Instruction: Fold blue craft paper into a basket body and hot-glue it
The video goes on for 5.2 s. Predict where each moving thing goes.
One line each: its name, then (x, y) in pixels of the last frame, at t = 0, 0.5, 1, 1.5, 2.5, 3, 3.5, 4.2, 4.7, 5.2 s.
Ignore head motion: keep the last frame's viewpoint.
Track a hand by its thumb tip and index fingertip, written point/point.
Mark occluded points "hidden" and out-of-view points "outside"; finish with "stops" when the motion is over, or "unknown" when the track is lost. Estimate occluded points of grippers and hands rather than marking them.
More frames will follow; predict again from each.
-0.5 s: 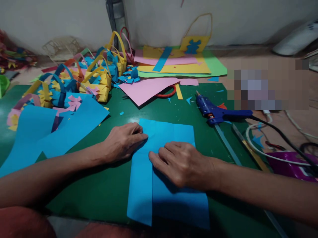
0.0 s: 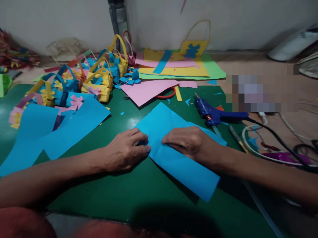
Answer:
large creased blue paper sheet: (179, 147) (183, 149) (185, 147) (184, 147) (183, 145) (182, 146) (184, 148) (183, 159) (188, 171) (189, 169)
left hand: (147, 152)/(151, 150) (142, 145)/(148, 145) (144, 138)/(147, 139) (143, 138)/(148, 136) (146, 135)/(148, 135) (147, 132)/(152, 134) (144, 132)/(148, 135) (144, 135)/(147, 140) (145, 142)/(148, 144) (145, 141)/(150, 144)
right hand: (165, 141)/(165, 147) (167, 155)/(154, 155) (163, 154)/(150, 147) (167, 144)/(158, 146) (167, 143)/(153, 139) (167, 138)/(157, 142) (162, 141)/(165, 150) (165, 165)/(164, 167) (157, 184)/(155, 184) (154, 159)/(153, 166)

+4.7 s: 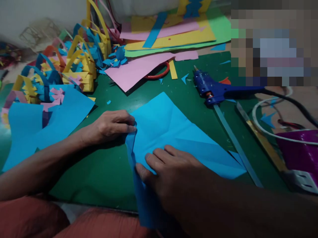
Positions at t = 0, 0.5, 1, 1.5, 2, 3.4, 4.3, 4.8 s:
large creased blue paper sheet: (179, 159) (181, 156) (181, 155) (181, 154) (181, 154) (178, 148) (156, 156) (151, 154)
left hand: (131, 130)/(136, 132) (132, 129)/(138, 132) (131, 129)/(139, 130) (130, 131)/(134, 132) (126, 136)/(133, 136) (127, 132)/(131, 134) (118, 146)/(118, 149) unknown
right hand: (145, 174)/(143, 173) (142, 148)/(143, 155) (146, 145)/(142, 149) (148, 141)/(143, 145) (145, 141)/(142, 145) (138, 135)/(139, 131) (132, 132)/(133, 142) (138, 128)/(133, 141)

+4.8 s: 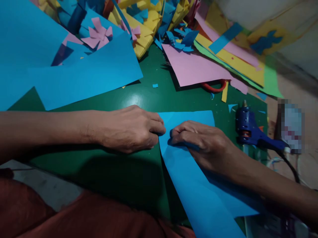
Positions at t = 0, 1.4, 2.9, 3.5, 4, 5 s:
large creased blue paper sheet: (205, 175) (207, 176) (205, 175) (207, 176) (207, 175) (214, 171)
right hand: (188, 137)/(173, 146) (173, 145)/(167, 151) (179, 140)/(173, 150) (174, 142)/(170, 153) (173, 141)/(169, 150) (180, 134)/(170, 140)

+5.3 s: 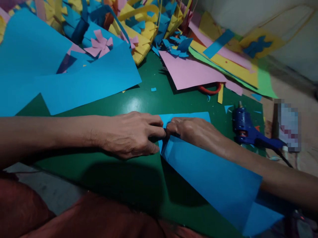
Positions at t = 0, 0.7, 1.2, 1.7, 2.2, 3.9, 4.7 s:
large creased blue paper sheet: (214, 171) (206, 189) (191, 194) (185, 189) (185, 189) (194, 172) (199, 167)
left hand: (152, 151)/(149, 151) (156, 140)/(162, 140) (160, 141)/(166, 143) (162, 142)/(160, 144) (162, 140)/(161, 143) (180, 148)/(154, 141) (151, 135)/(155, 134)
right hand: (174, 136)/(174, 141) (177, 135)/(172, 140) (181, 144)/(180, 141) (179, 142)/(180, 138) (173, 140)/(174, 133) (167, 141)/(165, 128) (169, 140)/(173, 137)

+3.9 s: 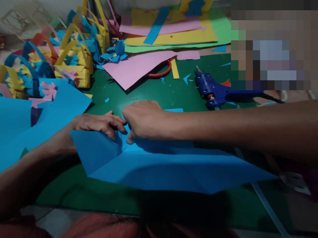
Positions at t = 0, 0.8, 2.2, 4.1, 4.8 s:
large creased blue paper sheet: (161, 157) (166, 150) (168, 170) (174, 175) (169, 172)
left hand: (106, 144)/(112, 144) (116, 139)/(120, 137) (122, 151)/(127, 150) (128, 149)/(116, 141) (126, 149)/(117, 144)
right hand: (132, 138)/(130, 126) (132, 136)/(137, 131) (147, 143)/(144, 140) unknown

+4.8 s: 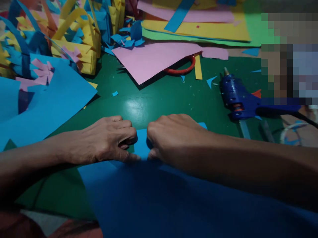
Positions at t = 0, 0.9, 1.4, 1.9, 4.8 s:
large creased blue paper sheet: (184, 190) (165, 194) (166, 196) (171, 193) (173, 193)
right hand: (157, 153)/(160, 152) (157, 173)/(150, 167) (152, 170)/(147, 171) (150, 161)/(157, 165) (153, 161)/(145, 152)

